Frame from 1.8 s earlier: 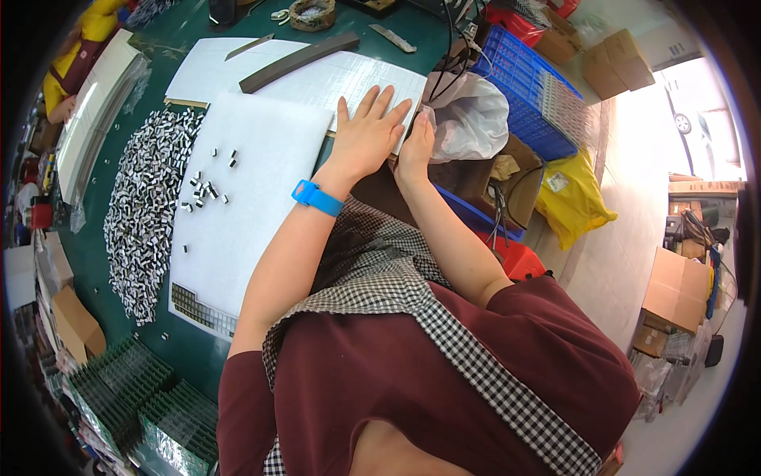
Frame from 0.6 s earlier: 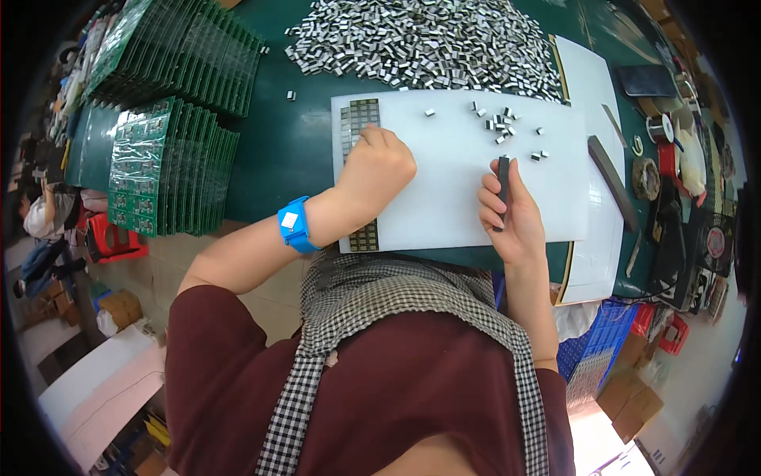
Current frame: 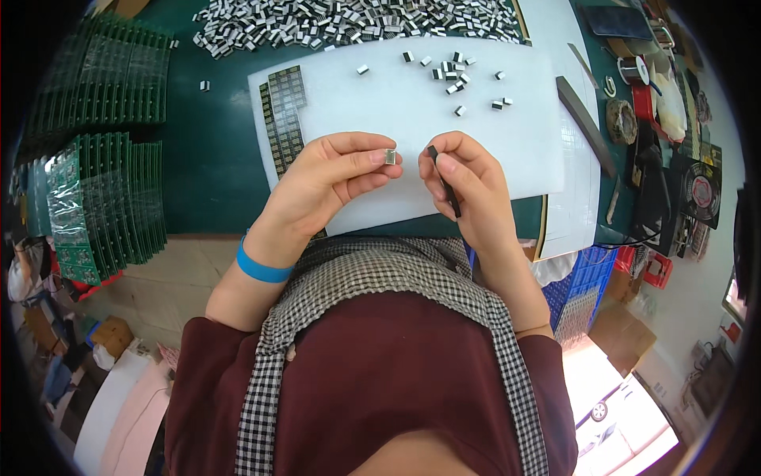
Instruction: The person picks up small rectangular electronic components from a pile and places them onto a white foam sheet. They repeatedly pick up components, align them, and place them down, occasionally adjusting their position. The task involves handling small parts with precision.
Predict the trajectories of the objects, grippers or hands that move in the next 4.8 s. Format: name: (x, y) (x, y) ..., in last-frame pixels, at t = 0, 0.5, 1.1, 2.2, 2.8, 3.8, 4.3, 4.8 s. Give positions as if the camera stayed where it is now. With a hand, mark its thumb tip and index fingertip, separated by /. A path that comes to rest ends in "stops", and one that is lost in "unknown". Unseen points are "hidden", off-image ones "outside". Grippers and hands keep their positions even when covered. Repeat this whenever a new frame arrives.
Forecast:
small rectangular component: (390, 157) (399, 173) (392, 180) hidden hidden hidden hidden hidden
small rectangular component: hidden hidden hidden hidden hidden hidden (392, 165) (403, 177)
left hand: (374, 154)/(389, 143) (382, 166)/(397, 160) (390, 186)/(400, 163) (379, 155)/(391, 151) (395, 175)/(401, 159) (301, 104)/(300, 104) (381, 158)/(392, 153) (394, 170)/(400, 167)
right hand: (441, 157)/(428, 156) (414, 184)/(418, 164) (410, 192)/(404, 174) (409, 175)/(418, 159) (404, 184)/(404, 168) (441, 147)/(425, 157) (413, 184)/(424, 165) (408, 188)/(420, 169)

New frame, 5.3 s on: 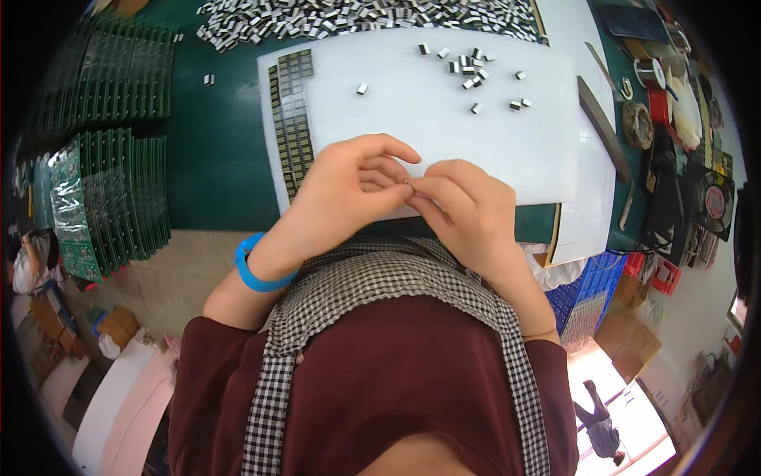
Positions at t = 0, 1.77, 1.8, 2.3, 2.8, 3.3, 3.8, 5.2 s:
black foam strip with white backing: hidden (437, 171) (434, 173) (442, 156) (450, 163) (450, 164) (448, 167) (437, 159)
small rectangular component: hidden (416, 160) (413, 159) (351, 45) stops
small rectangular component: hidden hidden hidden hidden hidden (420, 158) (420, 161) (372, 89)
left hand: (407, 188)/(416, 164) (407, 161)/(414, 151) (408, 162)/(415, 150) (307, 68)/(316, 48) (315, 77)/(314, 66) (403, 154)/(418, 147) (405, 155)/(419, 151) (314, 67)/(316, 55)
right hand: (417, 198)/(424, 185) (426, 177)/(428, 155) (427, 177)/(427, 156) (445, 156)/(430, 146) (433, 168)/(437, 152) (430, 168)/(440, 150) (428, 170)/(442, 153) (432, 169)/(430, 150)

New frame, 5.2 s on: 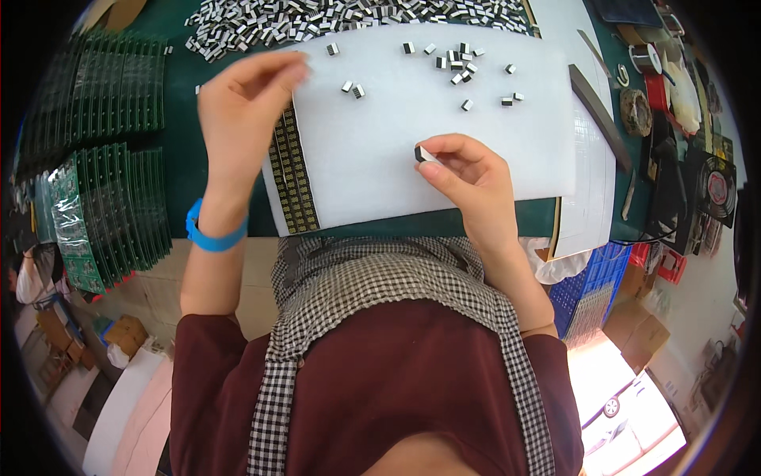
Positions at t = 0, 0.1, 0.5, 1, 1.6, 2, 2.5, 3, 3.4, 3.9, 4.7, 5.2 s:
black foam strip with white backing: (428, 157) (433, 161) (433, 165) (427, 179) (422, 158) (432, 163) (433, 173) (425, 171) (430, 160) (424, 167) (443, 190) (436, 211)
small rectangular component: hidden (373, 127) (402, 158) (402, 176) hidden hidden hidden hidden hidden hidden hidden hidden
small rectangular component: hidden hidden hidden hidden hidden (372, 115) (406, 168) (379, 104) hidden hidden hidden hidden
left hand: (298, 72)/(301, 61) (359, 121)/(369, 113) (389, 151)/(399, 146) (391, 172)/(406, 164) (290, 61)/(296, 55) (356, 112)/(363, 99) (395, 160)/(405, 154) (355, 117)/(375, 91) (287, 56)/(285, 52) (277, 59)/(277, 54) (405, 173)/(420, 171) (413, 204)/(422, 194)
right hand: (424, 167)/(420, 148) (418, 169)/(423, 145) (420, 173)/(423, 153) (413, 185)/(412, 161) (422, 167)/(416, 150) (415, 171)/(423, 152) (417, 181)/(425, 161) (420, 183)/(415, 163) (433, 161)/(415, 153) (424, 173)/(416, 161) (417, 197)/(439, 179) (415, 212)/(427, 196)

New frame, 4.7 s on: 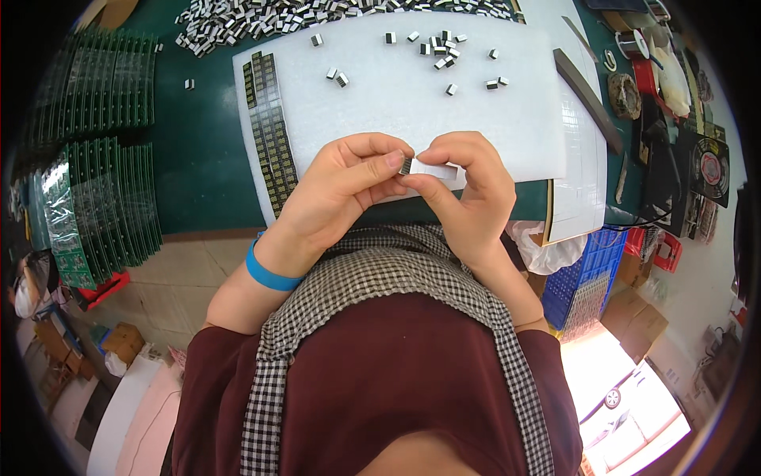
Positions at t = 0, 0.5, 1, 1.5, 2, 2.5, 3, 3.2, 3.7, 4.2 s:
black foam strip with white backing: (433, 169) (426, 191) (424, 179) (394, 203) (384, 218) (385, 229) (387, 194) (383, 199) (371, 199) (376, 221)
small rectangular component: hidden hidden hidden (320, 213) (364, 216) (365, 227) hidden hidden hidden hidden
left hand: (394, 153)/(409, 152) (403, 185)/(412, 176) (301, 229)/(310, 206) (310, 217)/(313, 197) (350, 211)/(361, 202) (359, 232)/(367, 217) (304, 223)/(310, 201) (302, 225)/(305, 211) (288, 215)/(287, 205) (347, 218)/(354, 210)
right hand: (406, 177)/(428, 158) (405, 194)/(417, 176) (433, 176)/(414, 174) (389, 213)/(391, 193) (379, 223)/(382, 210) (382, 232)/(380, 216) (388, 204)/(381, 186) (388, 204)/(379, 188) (383, 210)/(383, 188) (377, 227)/(375, 211)

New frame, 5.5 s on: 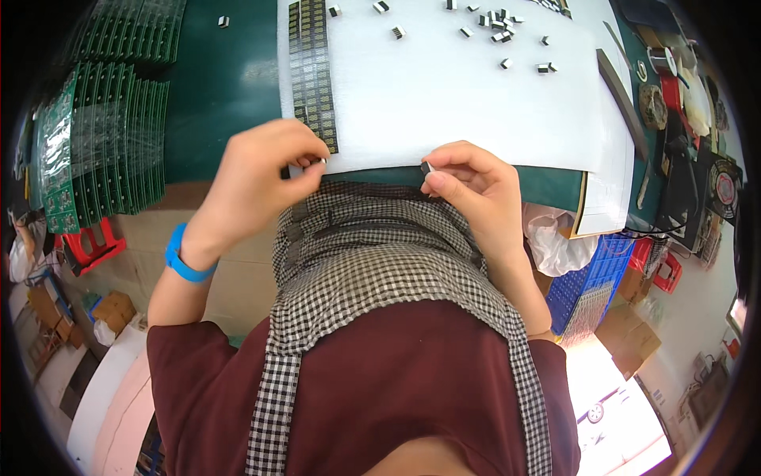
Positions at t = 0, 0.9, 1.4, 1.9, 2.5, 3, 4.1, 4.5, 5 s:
black foam strip with white backing: (428, 169) (419, 189) (440, 168) (432, 155) (424, 173) (429, 185) (425, 172) (427, 178) (430, 186)
small rectangular component: (323, 162) (403, 187) (423, 100) (441, 18) stops
small rectangular component: hidden hidden hidden hidden hidden hidden (413, 169) (417, 175) (423, 183)
left hand: (314, 169)/(320, 156) (401, 186)/(410, 171) (329, 147)/(343, 107) (332, 163)/(334, 148) (401, 164)/(407, 141) (383, 171)/(410, 137) (404, 161)/(414, 142) (416, 189)/(432, 154) (415, 186)/(433, 151)
right hand: (430, 180)/(430, 162) (419, 194)/(424, 180) (438, 177)/(438, 158) (435, 166)/(433, 144) (426, 181)/(434, 162) (431, 193)/(433, 173) (422, 180)/(433, 164) (419, 193)/(426, 180) (423, 197)/(430, 172)

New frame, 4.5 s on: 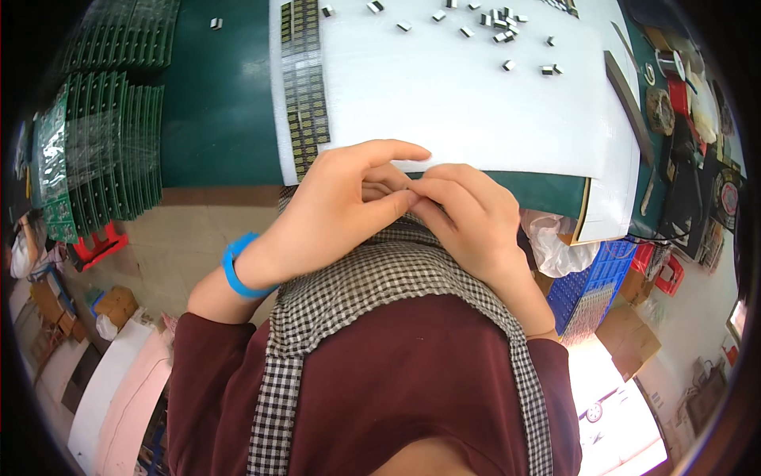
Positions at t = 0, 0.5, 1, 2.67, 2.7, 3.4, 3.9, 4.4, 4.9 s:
small rectangular component: (411, 183) (416, 192) (408, 194) hidden hidden (438, 184) (489, 197) (536, 212) (541, 227)
left hand: (410, 197)/(427, 160) (408, 196)/(428, 158) (393, 197)/(419, 157) (410, 180)/(416, 158) (408, 183)/(412, 162) (423, 178)/(433, 144) outside (536, 206)/(542, 173) (542, 216)/(544, 183)
right hand: (414, 200)/(421, 187) (417, 205)/(424, 180) (418, 203)/(419, 184) (423, 192)/(428, 181) (420, 195)/(424, 186) (446, 194)/(451, 178) (605, 255)/(596, 247) (552, 219)/(550, 199) (550, 230)/(548, 216)

